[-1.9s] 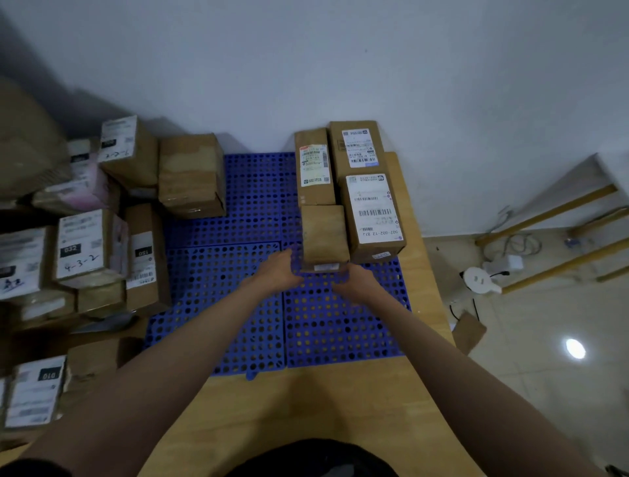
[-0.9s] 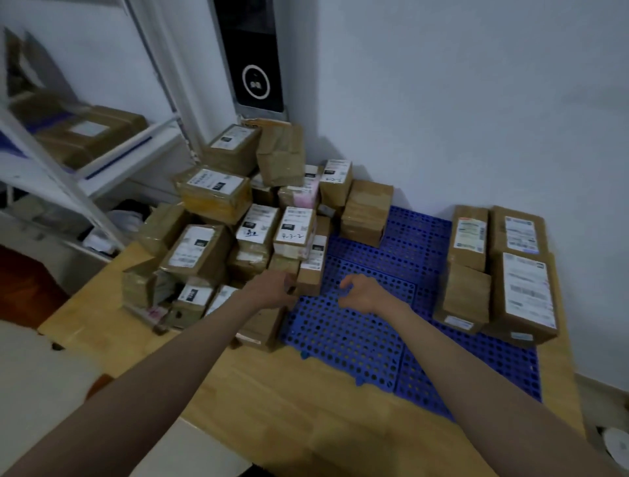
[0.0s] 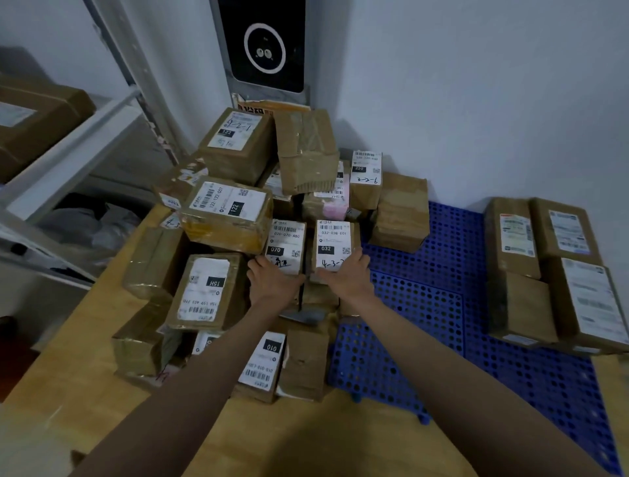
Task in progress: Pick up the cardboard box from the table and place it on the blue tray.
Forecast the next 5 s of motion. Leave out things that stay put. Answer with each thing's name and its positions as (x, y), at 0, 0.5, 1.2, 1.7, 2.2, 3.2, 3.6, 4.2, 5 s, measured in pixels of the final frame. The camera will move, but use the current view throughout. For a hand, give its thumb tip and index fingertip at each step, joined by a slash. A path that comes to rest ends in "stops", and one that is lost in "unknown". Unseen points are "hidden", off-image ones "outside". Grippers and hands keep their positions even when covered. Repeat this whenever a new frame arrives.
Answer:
small box with 070 label: (285, 248) (287, 251) (355, 277) (433, 276) (474, 210) (448, 201) stops
small box with 032 label marked 4-3-2: (334, 248) (335, 248) (408, 282) (485, 293) (517, 229) (477, 211) stops
large plain taped cardboard box: (401, 210) (401, 210) (401, 210) (401, 210) (401, 210) (401, 210) (403, 203) (411, 196) (410, 203)
left hand: (308, 274)/(262, 258) (310, 270)/(262, 265) (383, 306)/(328, 282) (462, 311)/(403, 280) (500, 236)/(452, 217) (466, 211)/(439, 195) (439, 219)/(425, 185) (446, 215)/(435, 180) (440, 247)/(435, 209)
right hand: (315, 268)/(358, 248) (311, 267)/(359, 247) (387, 298)/(438, 283) (471, 309)/(517, 298) (504, 242)/(539, 237) (471, 224)/(495, 214) (487, 232)/(504, 218) (491, 225)/(500, 213) (509, 254)/(509, 224)

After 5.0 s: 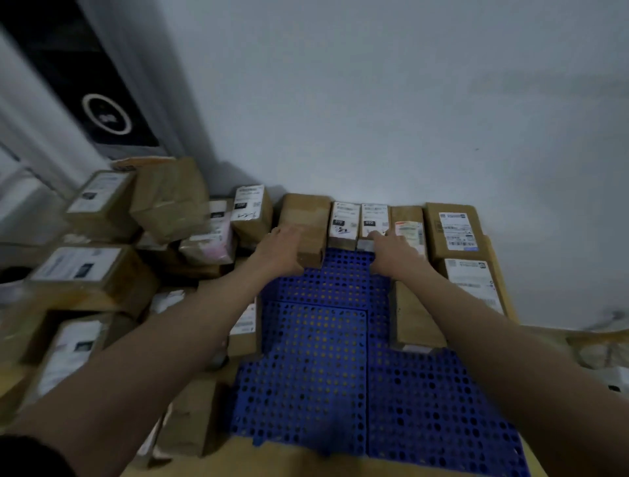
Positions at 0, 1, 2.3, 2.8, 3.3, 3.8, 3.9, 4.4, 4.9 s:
long narrow cardboard box: (246, 320) (246, 320) (310, 323) (368, 309) (378, 287) (377, 282) (379, 289) stops
left hand: (304, 270)/(300, 234) (189, 386)/(188, 346) (277, 379)/(274, 355) (332, 375)/(329, 346) (322, 360)/(320, 336) (300, 355)/(299, 335) (292, 355)/(290, 336) (225, 386)/(216, 383) (151, 437)/(127, 395)
right hand: (371, 267)/(372, 237) (244, 358)/(261, 331) (304, 377)/(343, 353) (353, 363)/(384, 328) (361, 335)/(389, 308) (367, 327)/(384, 301) (358, 324)/(377, 300) (285, 354)/(299, 354) (195, 412)/(223, 386)

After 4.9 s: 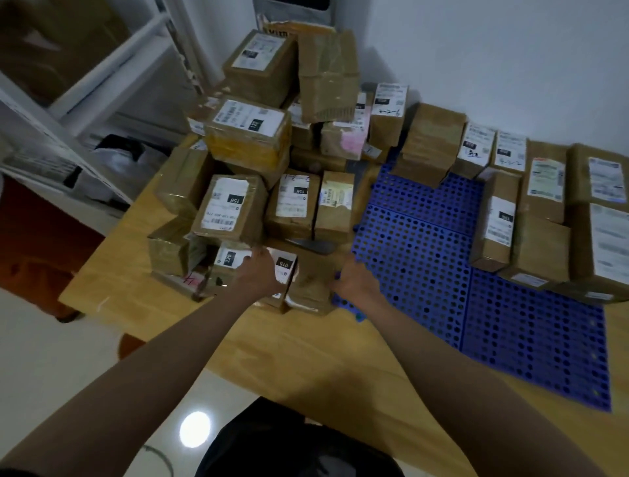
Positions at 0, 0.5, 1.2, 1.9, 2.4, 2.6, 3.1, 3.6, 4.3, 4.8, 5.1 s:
small box with 010 label: (277, 277) (275, 274) (272, 283) (267, 290) (330, 286) (364, 298) (456, 331) (523, 332) (542, 306) stops
small worn brown cardboard box: (313, 282) (311, 275) (311, 284) (312, 279) (388, 300) (429, 325) (534, 368) (613, 364) (601, 322) (593, 317) (593, 316)
left hand: (286, 288)/(263, 252) (289, 306)/(254, 264) (290, 316)/(250, 270) (283, 320)/(246, 275) (344, 322)/(312, 271) (380, 339)/(348, 283) (484, 380)/(437, 313) (559, 384)/(505, 318) (583, 350)/(530, 292) (581, 345)/(529, 283) (581, 343)/(528, 282)
right hand: (325, 279)/(344, 266) (284, 293)/(335, 268) (287, 303)/(340, 285) (286, 287)/(334, 282) (368, 304)/(414, 300) (411, 332)/(453, 333) (520, 374)/(564, 377) (601, 371)/outside (589, 329)/(628, 333) (581, 322)/(618, 326) (581, 320)/(620, 325)

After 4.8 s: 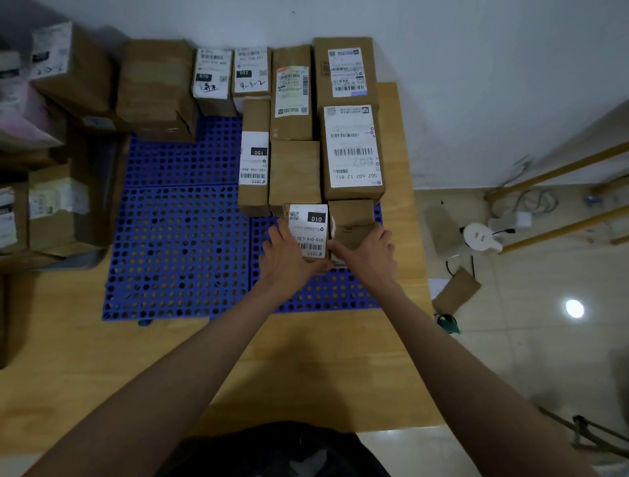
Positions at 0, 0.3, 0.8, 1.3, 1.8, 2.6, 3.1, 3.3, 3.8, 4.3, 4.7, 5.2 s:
cardboard box marked 2-3-1: (12, 224) (12, 224) (12, 224) (12, 224) (12, 224) (12, 224) (9, 222) (13, 221) (14, 218) (5, 220) (37, 231) (55, 268)
small box with yellowish label: (63, 208) (63, 208) (63, 208) (63, 208) (63, 208) (63, 208) (60, 206) (67, 206) (77, 202) (87, 196) (122, 223) (140, 265)
left hand: (334, 264)/(283, 219) (333, 262)/(280, 218) (325, 264)/(267, 216) (223, 294)/(194, 255) (101, 325)/(88, 301) outside (12, 265)/outside (23, 255)/outside (36, 247)/outside (24, 252)/outside (45, 284)/(1, 240) (58, 326)/(25, 277)
right hand: (328, 242)/(374, 228) (328, 240)/(376, 225) (327, 243)/(387, 224) (287, 262)/(312, 232) (189, 288)/(208, 275) (43, 283)/(82, 249) (18, 246)/(76, 215) (14, 239)/(75, 211) (22, 240)/(89, 209) (22, 236)/(97, 213) (58, 264)/(134, 240) (79, 309)/(152, 283)

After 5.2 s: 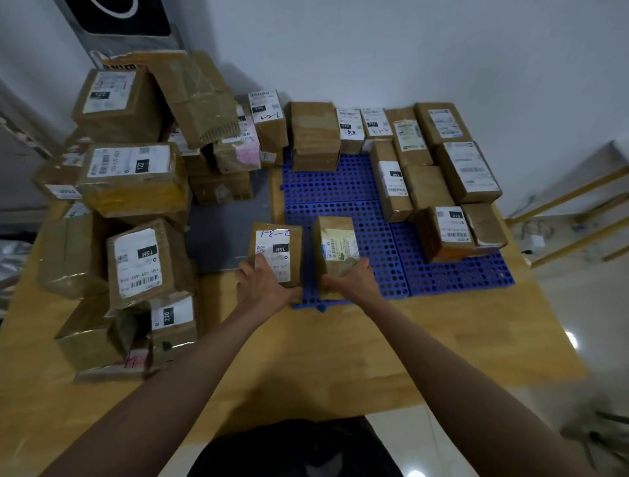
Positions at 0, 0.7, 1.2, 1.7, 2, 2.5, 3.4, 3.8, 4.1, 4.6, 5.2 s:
cardboard box marked 2-3-1: (274, 256) (349, 239) (406, 242) (401, 247) (402, 249) (399, 251) (412, 238) stops
small box with yellowish label: (337, 252) (416, 264) (472, 271) (465, 269) (463, 269) (464, 269) (472, 268) stops
left hand: (308, 291)/(265, 259) (378, 276)/(335, 236) (440, 275)/(390, 239) (434, 277)/(384, 242) (434, 280)/(386, 244) (431, 283)/(383, 246) (450, 264)/(402, 233) (442, 270)/(406, 235) (422, 267)/(408, 234) (416, 267)/(407, 230) (431, 271)/(409, 235)
right hand: (321, 277)/(359, 261) (434, 300)/(446, 258) (511, 298)/(502, 255) (502, 288)/(499, 248) (490, 286)/(499, 251) (489, 286)/(499, 249) (471, 282)/(464, 239) (472, 281)/(461, 240) (473, 281)/(460, 239) (472, 281)/(460, 238) (476, 278)/(463, 239)

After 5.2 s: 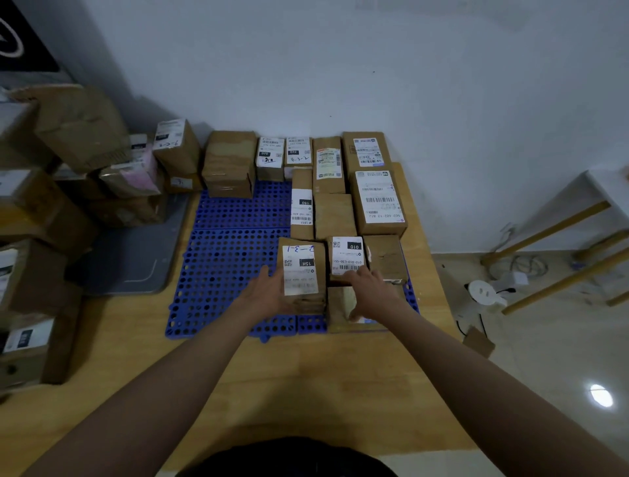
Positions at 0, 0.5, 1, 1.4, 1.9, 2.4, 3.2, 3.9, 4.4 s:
taped box with rounded 15H label: (25, 280) (25, 280) (25, 280) (25, 280) (22, 282) (47, 282) (200, 262) (269, 186) (275, 188)
left hand: (298, 309)/(287, 267) (218, 322)/(210, 282) (116, 337)/(103, 314) outside outside outside (171, 289)/(159, 259) (255, 195)/(240, 176) (260, 196)/(249, 178)
right hand: (352, 320)/(348, 275) (306, 297)/(290, 267) (201, 315)/(197, 281) (69, 326)/(85, 297) outside/(9, 292) (30, 314)/(40, 290) (184, 289)/(204, 261) (269, 205)/(281, 181) (277, 200)/(286, 181)

